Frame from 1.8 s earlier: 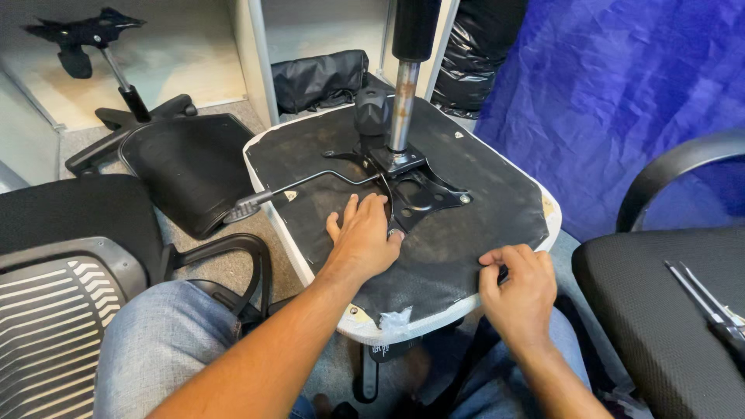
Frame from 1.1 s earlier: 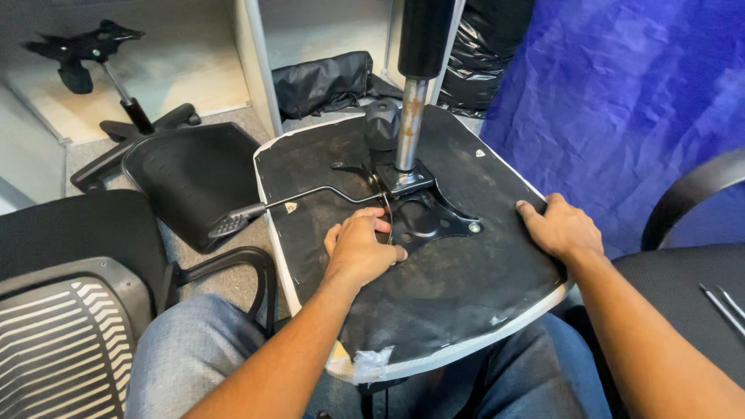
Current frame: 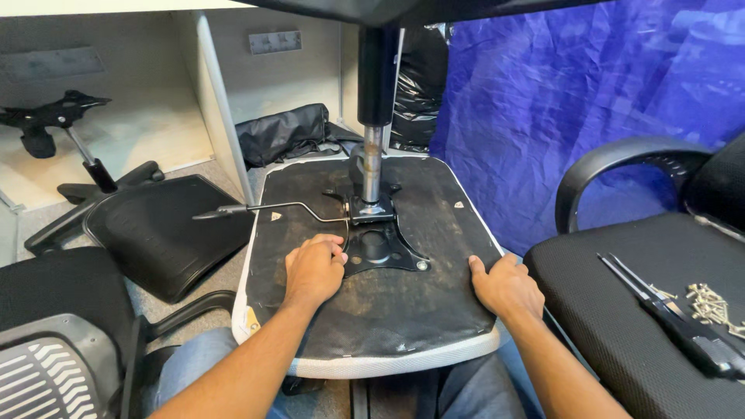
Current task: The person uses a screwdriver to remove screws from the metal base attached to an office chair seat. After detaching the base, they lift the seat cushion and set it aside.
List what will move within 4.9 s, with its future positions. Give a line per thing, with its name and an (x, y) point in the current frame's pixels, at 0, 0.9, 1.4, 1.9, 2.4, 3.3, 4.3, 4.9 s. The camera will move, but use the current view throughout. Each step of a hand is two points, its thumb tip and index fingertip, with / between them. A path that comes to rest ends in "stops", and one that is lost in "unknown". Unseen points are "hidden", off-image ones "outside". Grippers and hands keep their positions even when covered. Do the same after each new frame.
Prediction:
black-handled screwdriver: (658, 310) (658, 310) (654, 303) (662, 302) (663, 303) (517, 195) (367, 201) (356, 204)
left hand: (341, 256)/(339, 258) (351, 257)/(337, 251) (363, 273)/(339, 245) (346, 276)/(338, 241) (332, 270)/(330, 264) stops
right hand: (473, 258)/(511, 265) (469, 262)/(510, 263) (668, 301)/(691, 302) (676, 334)/(700, 324) (674, 323)/(695, 332) (540, 194)/(577, 171) (362, 195)/(381, 152) (343, 191)/(353, 162)

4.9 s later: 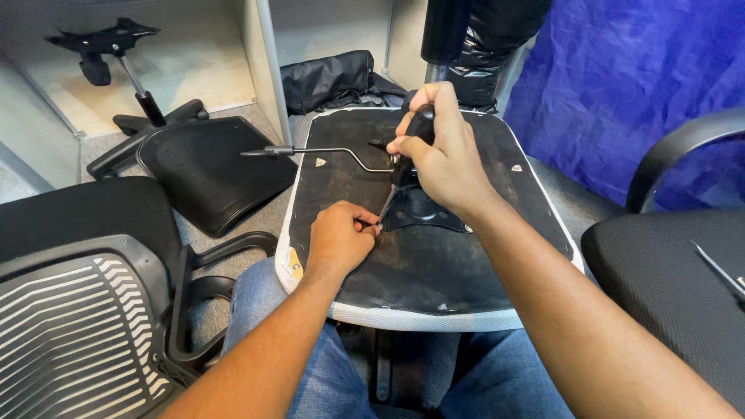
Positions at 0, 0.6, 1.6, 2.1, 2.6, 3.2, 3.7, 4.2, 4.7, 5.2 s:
black-handled screwdriver: (407, 157) (400, 154) (393, 159) (393, 159) (396, 162) (385, 158) (382, 156) stops
right hand: (402, 137)/(417, 105) (389, 139)/(397, 100) (399, 89)/(396, 132) (401, 94)/(394, 117) (413, 87)/(398, 116) (390, 98)/(386, 117) (401, 79)/(382, 105) (382, 83)/(372, 117) (391, 81)/(382, 107) (391, 72)/(380, 97)

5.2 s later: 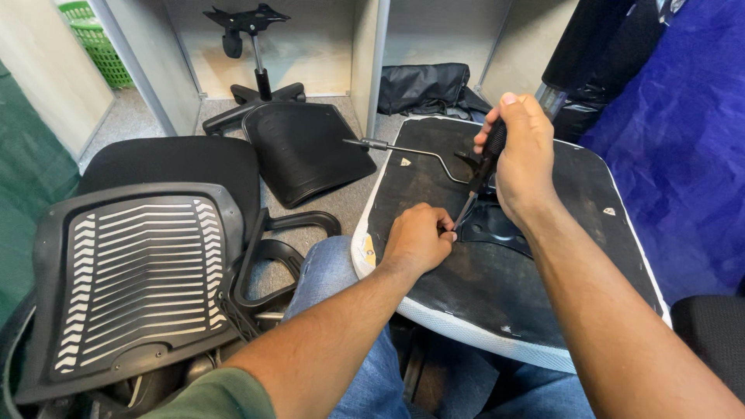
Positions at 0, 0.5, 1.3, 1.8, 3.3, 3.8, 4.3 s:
black-handled screwdriver: (484, 169) (481, 168) (483, 168) (485, 168) (482, 172) (493, 174) (505, 178)
right hand: (513, 91)/(494, 113) (517, 95)/(491, 118) (512, 94)/(485, 115) (525, 95)/(499, 121) (505, 102)/(492, 123) (542, 98)/(504, 122) (555, 112)/(538, 127)

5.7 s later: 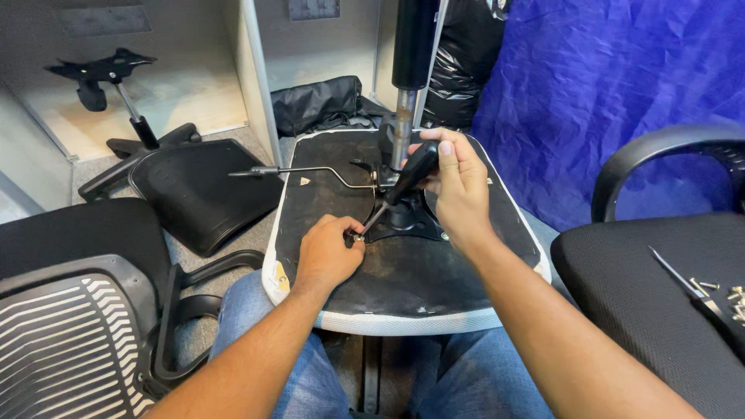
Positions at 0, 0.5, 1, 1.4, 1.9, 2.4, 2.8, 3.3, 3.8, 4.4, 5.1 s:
black-handled screwdriver: (403, 184) (459, 166) (492, 177) (481, 175) (475, 172) (473, 170) (481, 176) (486, 178) (482, 175) stops
left hand: (359, 242)/(360, 230) (359, 241)/(359, 232) (359, 242)/(359, 233) (358, 243)/(359, 235) (359, 243)/(359, 234) (382, 225)/(378, 212) (484, 176)/(482, 147) (500, 179)/(490, 161) (484, 184)/(487, 160) (491, 184)/(489, 160) (477, 183)/(485, 153)
right hand: (444, 141)/(422, 134) (477, 142)/(491, 110) (508, 149)/(523, 115) (495, 144)/(500, 119) (477, 132)/(488, 116) (485, 134)/(474, 113) (504, 144)/(494, 122) (500, 142)/(500, 126) (507, 140)/(495, 114) (496, 133)/(497, 115) (505, 138)/(497, 111)

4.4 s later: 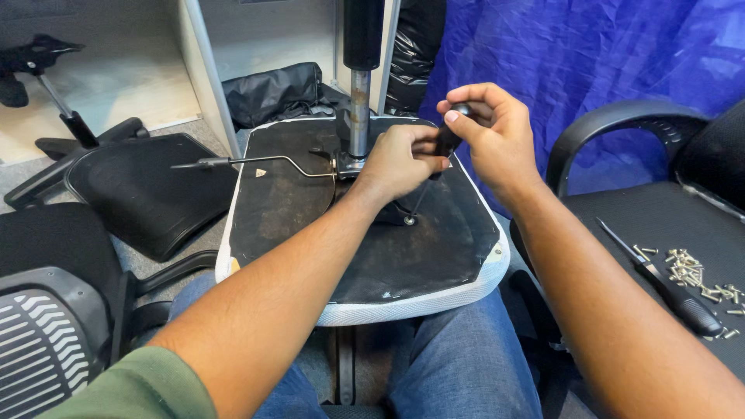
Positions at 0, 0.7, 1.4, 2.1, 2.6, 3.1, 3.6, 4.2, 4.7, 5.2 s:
left hand: (447, 167)/(445, 142) (434, 166)/(441, 136) (434, 168)/(438, 134) (440, 178)/(448, 137) (448, 181)/(442, 152) (444, 178)/(442, 153) (439, 173)/(444, 143) (442, 179)/(438, 145) (443, 182)/(433, 156) (445, 185)/(420, 169)
right hand: (448, 114)/(449, 95) (458, 118)/(449, 91) (452, 115)/(446, 98) (450, 125)/(450, 99) (446, 129)/(448, 109) (452, 122)/(449, 104) (452, 122)/(442, 99) (457, 111)/(447, 99) (448, 118)/(440, 101) (438, 124)/(433, 111)

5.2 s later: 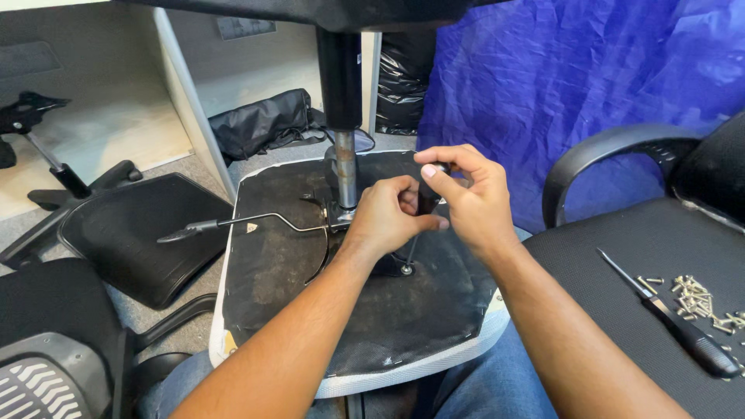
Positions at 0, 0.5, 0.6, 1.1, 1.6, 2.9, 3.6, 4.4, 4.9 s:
left hand: (441, 227)/(415, 211) (440, 224)/(430, 201) (441, 221)/(435, 195) (442, 219)/(432, 190) (441, 220)/(429, 196) (440, 223)/(427, 196) (436, 225)/(435, 197) (439, 227)/(428, 202) (437, 221)/(435, 196)
right hand: (427, 172)/(422, 159) (429, 165)/(435, 150) (432, 164)/(433, 146) (427, 171)/(429, 149) (427, 169)/(428, 146) (432, 167)/(433, 145) (444, 165)/(432, 141) (433, 165)/(434, 143) (443, 163)/(432, 143)

